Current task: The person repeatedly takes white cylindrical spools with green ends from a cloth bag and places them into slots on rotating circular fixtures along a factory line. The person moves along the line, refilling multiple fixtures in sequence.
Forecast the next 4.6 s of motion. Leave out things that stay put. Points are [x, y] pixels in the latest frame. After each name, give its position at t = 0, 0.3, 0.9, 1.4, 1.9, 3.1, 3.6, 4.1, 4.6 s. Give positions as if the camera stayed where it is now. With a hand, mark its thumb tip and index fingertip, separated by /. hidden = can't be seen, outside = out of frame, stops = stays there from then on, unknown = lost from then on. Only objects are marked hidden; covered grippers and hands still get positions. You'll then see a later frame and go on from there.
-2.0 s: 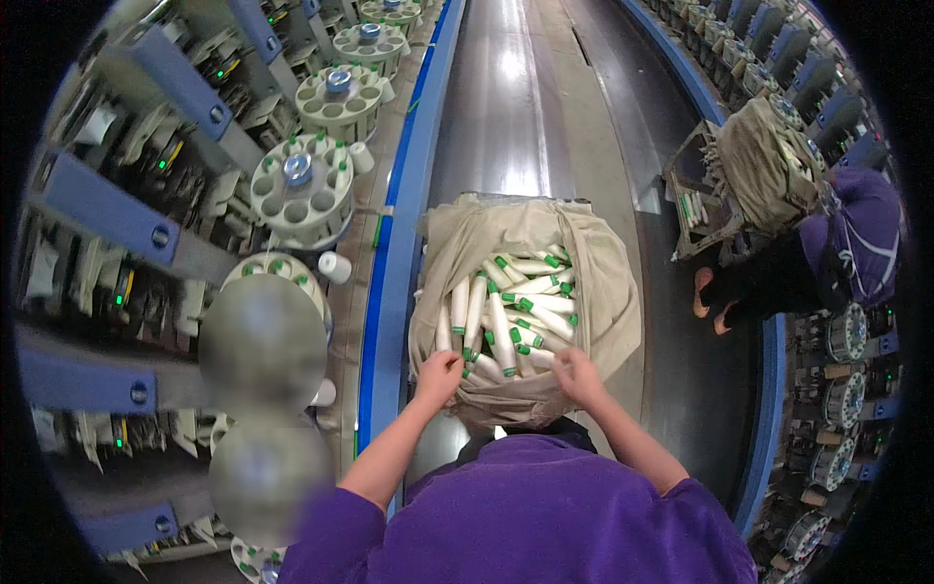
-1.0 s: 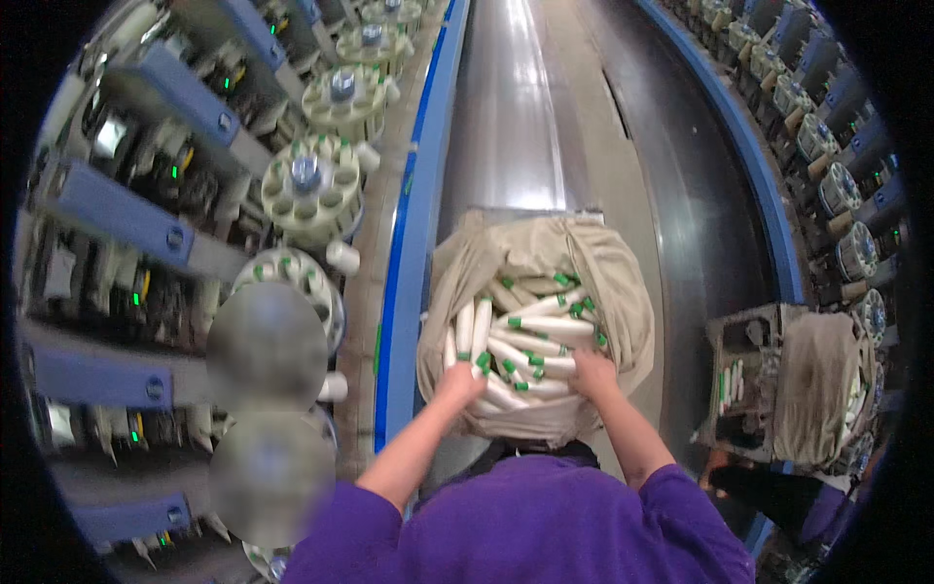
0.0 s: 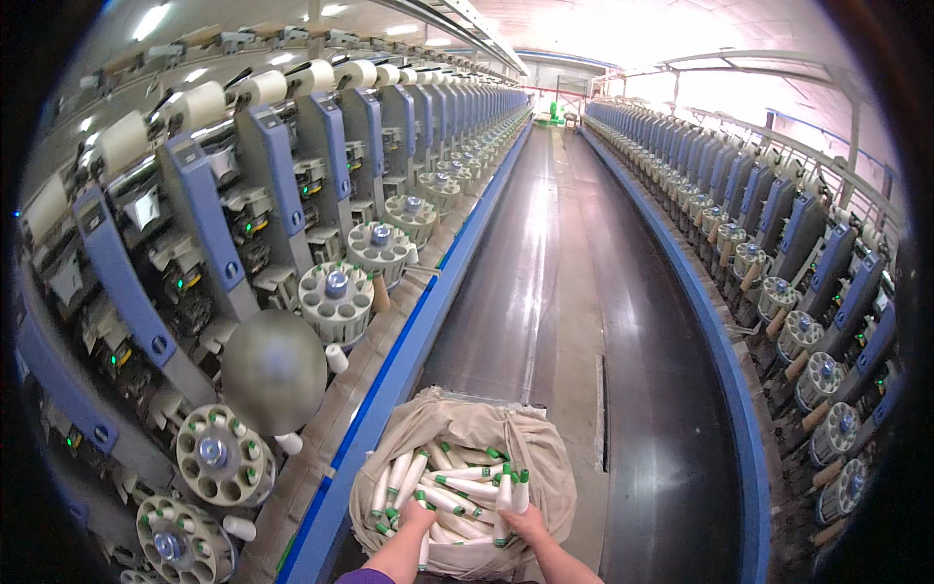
cart with beige cloth bag of spools: [463, 485] [468, 430] [494, 353] [519, 197] stops
bunch of white spools with green ends: [512, 499] [517, 428] [628, 331] [648, 276] [561, 225] [534, 158] [512, 150] [500, 141] [488, 138]
left hand: [437, 516]/[420, 509] [455, 448]/[441, 445] [468, 303]/[467, 311] [505, 305]/[499, 314] [543, 216]/[550, 219] [522, 150]/[520, 152] [500, 143]/[499, 145] [490, 135]/[488, 137] [482, 133]/[478, 135]
right hand: [500, 513]/[508, 510] [514, 439]/[517, 440] [627, 332]/[622, 341] [646, 275]/[641, 286] [567, 222]/[564, 229] [569, 164]/[574, 167] [522, 147]/[523, 152] stops

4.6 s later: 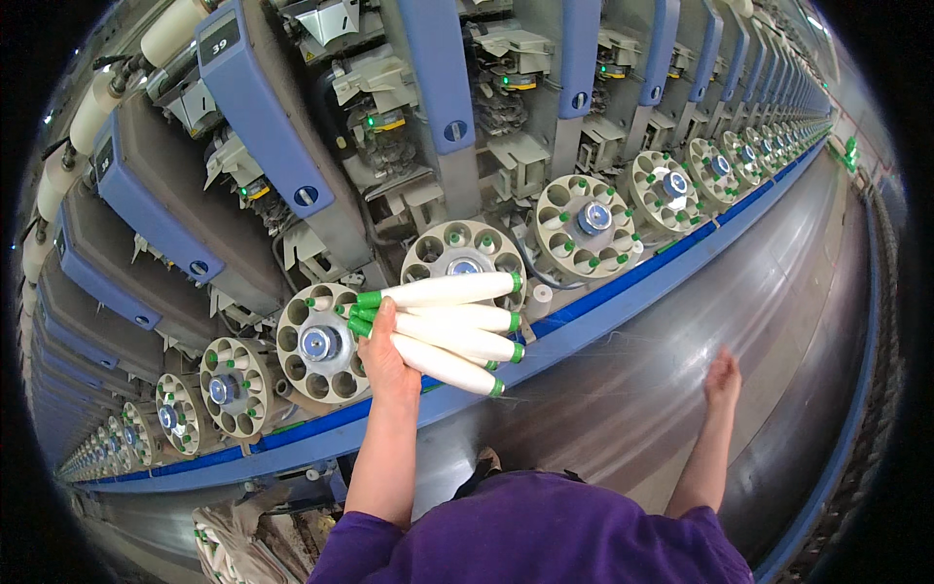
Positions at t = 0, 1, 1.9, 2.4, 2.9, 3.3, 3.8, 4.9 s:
bunch of white spools with green ends: [445, 328] [492, 295] [476, 296] [484, 332] [392, 370] [362, 385] [359, 374] hidden
left hand: [389, 303]/[390, 294] [494, 277]/[481, 273] [441, 270]/[431, 271] [498, 302]/[488, 287] [345, 367]/[324, 340] [316, 386]/[297, 358] [314, 379]/[295, 355] [414, 349]/[374, 340]
right hand: [733, 347]/[724, 340] [607, 277]/[603, 288] [620, 265]/[619, 280] [634, 241]/[633, 267] [578, 280]/[581, 291] [495, 308]/[497, 318] [500, 292]/[491, 300] [479, 264]/[484, 259]

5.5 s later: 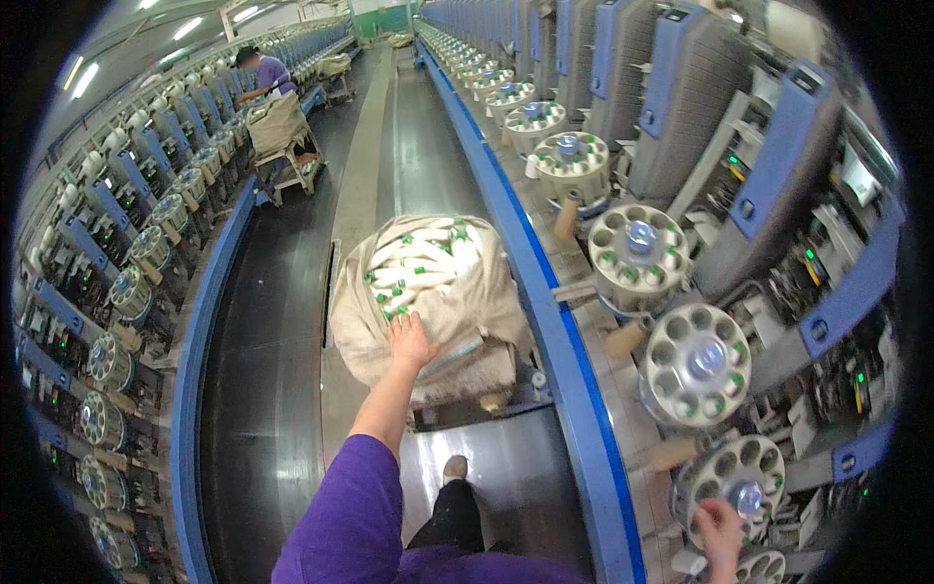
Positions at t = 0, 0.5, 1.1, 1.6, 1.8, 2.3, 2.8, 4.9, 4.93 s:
cart with beige cloth bag of spools: [423, 299] [428, 317] [432, 344] stops
bunch of white spools with green ends: hidden hidden hidden [377, 339] [378, 338] [537, 451] [762, 411] [718, 415] [720, 418]
left hand: [434, 346]/[414, 316] [450, 430]/[452, 425] [369, 363]/[368, 338] [372, 332]/[367, 314] [374, 304]/[377, 305] [569, 398]/[580, 404] [781, 351]/[783, 329] [729, 364]/[721, 336] [730, 368]/[722, 341]
right hand: [702, 512]/[705, 507] [451, 356]/[460, 355] [416, 397]/[418, 380] [430, 390]/[442, 381] [450, 348]/[454, 351] [571, 455]/[546, 472] [811, 532]/[802, 531] [808, 515]/[801, 513] [815, 517]/[810, 512]

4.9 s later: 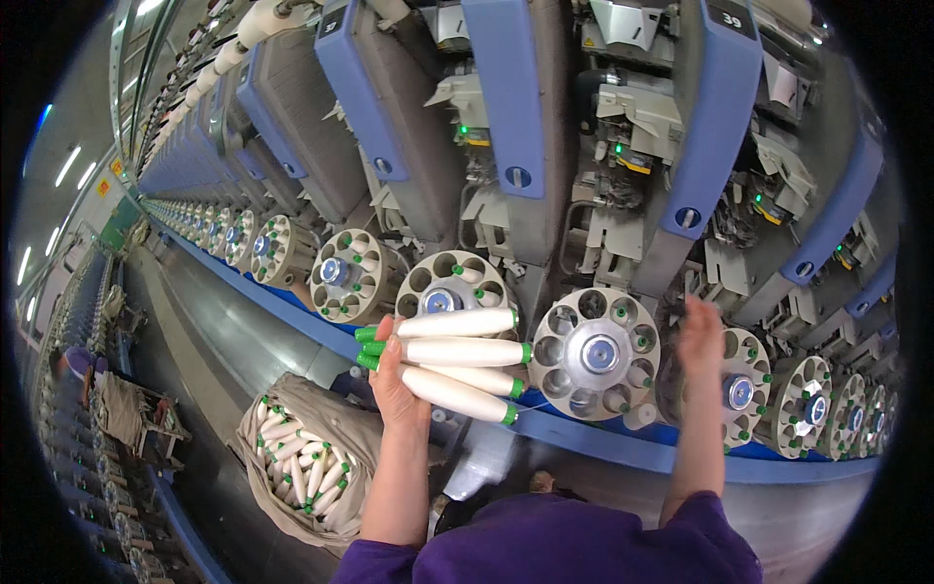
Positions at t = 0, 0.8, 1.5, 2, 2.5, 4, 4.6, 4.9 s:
bunch of white spools with green ends: [454, 361] [564, 369] [583, 386] stops
white spool with green ends: hidden [567, 321] [567, 321] [567, 321] [567, 321] [563, 324] [522, 367] [520, 352]
left hand: [393, 341]/[389, 317] [584, 372]/[573, 351] [539, 370]/[544, 346] [534, 411]/[529, 404] [508, 370]/[505, 362] [557, 333]/[558, 312] [362, 252]/[366, 248] [461, 330]/[445, 297]
right hand: [702, 295]/[690, 298] [612, 394]/[602, 403] [606, 354]/[605, 350] [538, 372]/[549, 397] [634, 366]/[626, 378] [602, 359]/[616, 354] [532, 387]/[521, 381] [527, 375]/[524, 371]

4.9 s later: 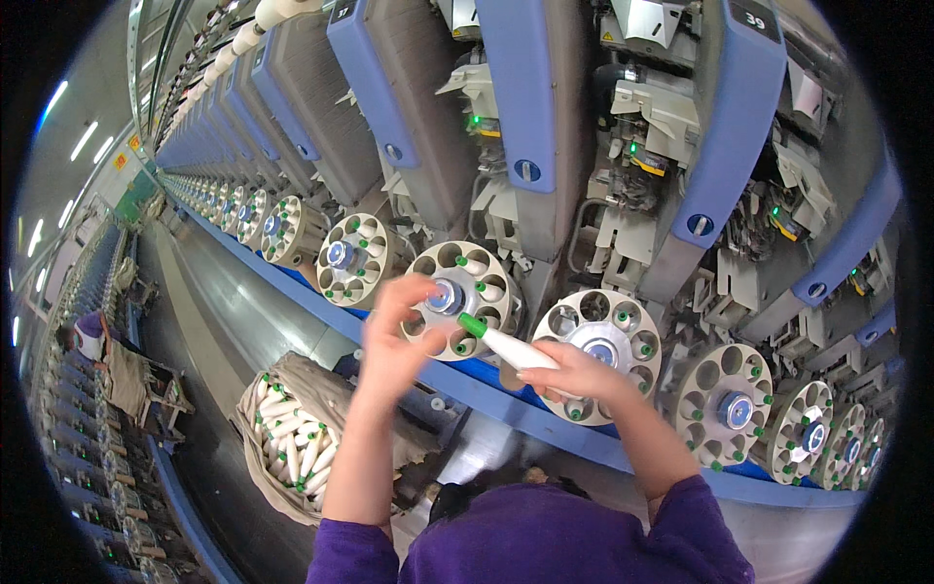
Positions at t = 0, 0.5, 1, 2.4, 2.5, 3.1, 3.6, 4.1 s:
white spool with green ends: [548, 351] [548, 351] [548, 351] [508, 389] [513, 392] [541, 390] [559, 391] [556, 386]
white spool with green ends: [514, 350] [528, 333] [545, 353] stops
left hand: [452, 325]/[439, 290] [394, 266]/[402, 270] [487, 348]/[484, 330] [431, 351]/[450, 356] [433, 353]/[454, 358] [513, 350]/[513, 353] [578, 383]/[575, 377] [451, 433]/[444, 423]
right hand: [519, 375]/[518, 370] [533, 356]/[534, 334] [594, 373]/[598, 374] [529, 421]/[513, 401] [524, 414]/[517, 398] [594, 379]/[589, 377] [585, 402]/[583, 408] [600, 347]/[617, 333]

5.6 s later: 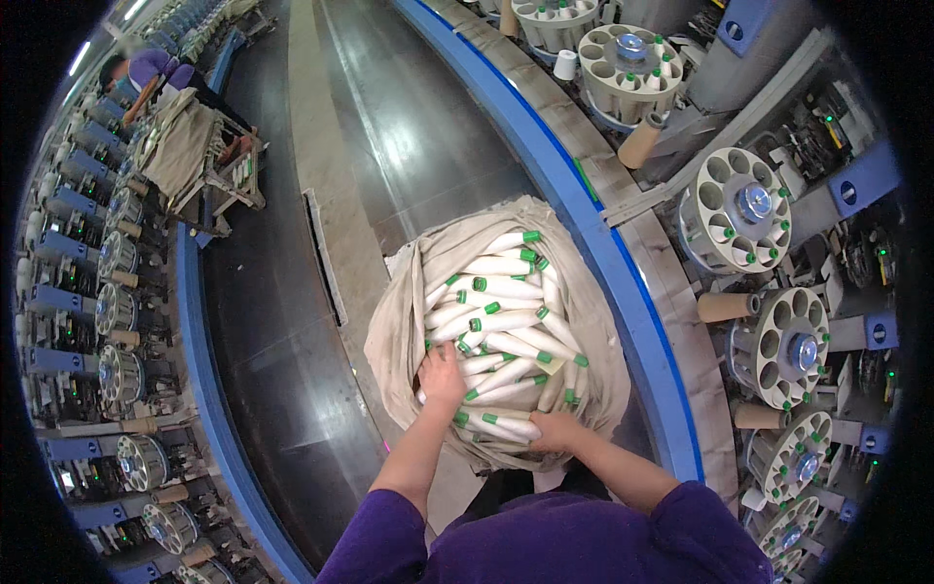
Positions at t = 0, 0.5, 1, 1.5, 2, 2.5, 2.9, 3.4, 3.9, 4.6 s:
bunch of white spools with green ends: hidden [493, 390] [638, 410] [814, 345] [851, 332] [814, 315] [807, 305] [800, 296] [803, 304] [811, 324]
left hand: [451, 375]/[445, 344] [472, 405]/[463, 387] [657, 380]/[666, 366] [822, 290]/[822, 263] [865, 299]/[863, 263] [823, 285]/[814, 249] [813, 267]/[803, 232] [804, 258]/[788, 224] [808, 273]/[794, 235] [816, 302]/[806, 257]
right hand: [534, 446]/[534, 425] [582, 435]/[596, 408] [678, 372]/[674, 363] [833, 383]/[820, 390] [862, 383]/[853, 381] [798, 349]/[789, 355] [794, 365]/[792, 350] [829, 349]/[819, 356] [819, 370]/[821, 380] [803, 354]/[797, 366]

